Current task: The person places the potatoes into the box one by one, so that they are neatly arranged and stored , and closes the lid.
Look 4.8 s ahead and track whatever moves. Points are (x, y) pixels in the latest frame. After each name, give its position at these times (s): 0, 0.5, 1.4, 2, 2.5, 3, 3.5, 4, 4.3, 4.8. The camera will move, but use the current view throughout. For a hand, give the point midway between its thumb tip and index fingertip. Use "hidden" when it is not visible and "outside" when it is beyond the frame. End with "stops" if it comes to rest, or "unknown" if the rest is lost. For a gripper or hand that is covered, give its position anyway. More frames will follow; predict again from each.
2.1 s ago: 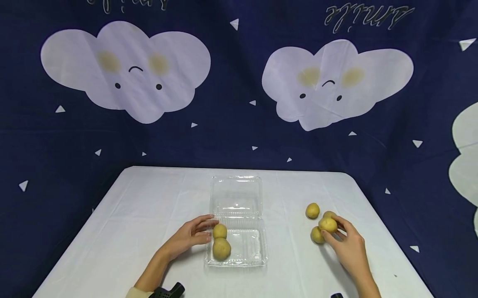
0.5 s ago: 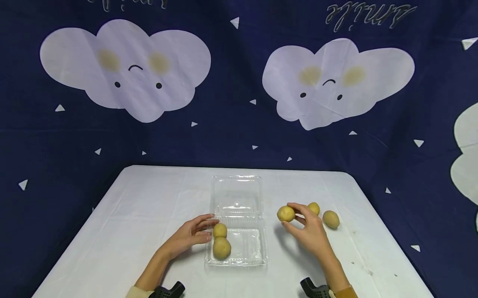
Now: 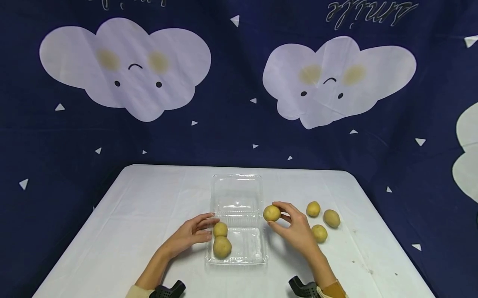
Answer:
yellow potato: (272, 214) (261, 215) (244, 222) (238, 229) (234, 232) stops
right hand: (272, 214) (261, 215) (243, 222) (236, 230) stops

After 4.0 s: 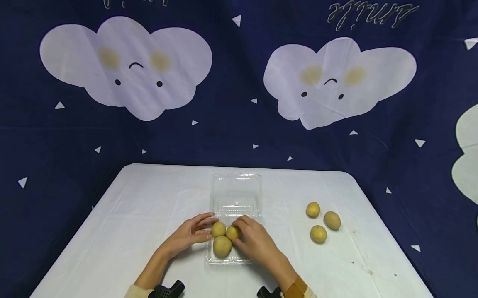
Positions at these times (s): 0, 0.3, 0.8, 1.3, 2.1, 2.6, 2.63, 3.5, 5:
right hand: (232, 234) (233, 234) (234, 231) (254, 224) (290, 226) (307, 225) (308, 225) (319, 233) (321, 231)

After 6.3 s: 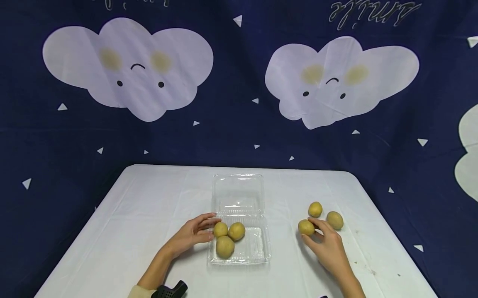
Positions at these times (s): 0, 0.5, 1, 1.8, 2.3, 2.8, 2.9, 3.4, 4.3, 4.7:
yellow potato: (306, 228) (295, 228) (278, 227) (255, 233) (249, 239) (243, 243) (242, 243) (241, 245) stops
right hand: (306, 228) (295, 228) (278, 228) (254, 235) (247, 241) (242, 244) (241, 245) (240, 247) stops

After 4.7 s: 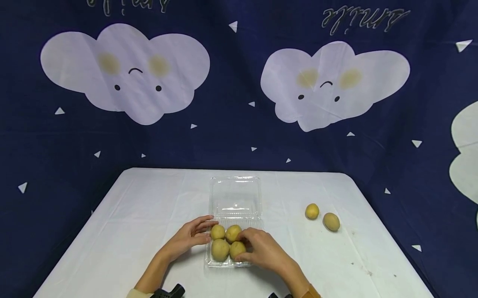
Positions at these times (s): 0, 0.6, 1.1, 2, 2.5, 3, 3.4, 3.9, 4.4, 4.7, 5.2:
right hand: (236, 252) (236, 251) (242, 238) (262, 226) (283, 223) (301, 219) (313, 217) (323, 217) (333, 217) stops

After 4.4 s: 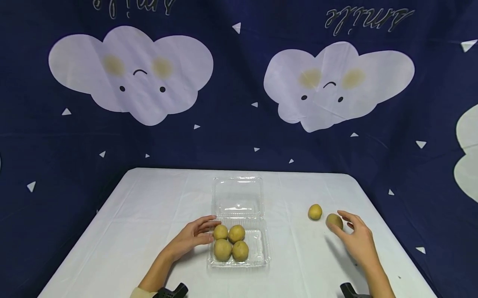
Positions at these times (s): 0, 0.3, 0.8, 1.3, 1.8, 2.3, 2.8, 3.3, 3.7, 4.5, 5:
brownish oval potato: (334, 222) (335, 222) (334, 222) (335, 222) (335, 221) (330, 217) (318, 219) (306, 220) (298, 219) (287, 218) (281, 217)
right hand: (336, 218) (336, 220) (337, 221) (338, 220) (339, 219) (335, 216) (321, 218) (310, 219) (301, 219) (290, 218) (284, 218)

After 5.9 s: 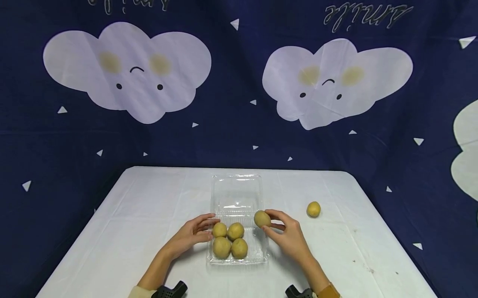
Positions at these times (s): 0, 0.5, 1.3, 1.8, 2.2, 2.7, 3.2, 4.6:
brownish oval potato: (262, 219) (257, 221) (252, 227) (252, 230) (252, 230) (252, 231) (252, 236) (252, 236)
right hand: (265, 220) (260, 221) (252, 228) (251, 232) (251, 232) (251, 232) (258, 226) (295, 214)

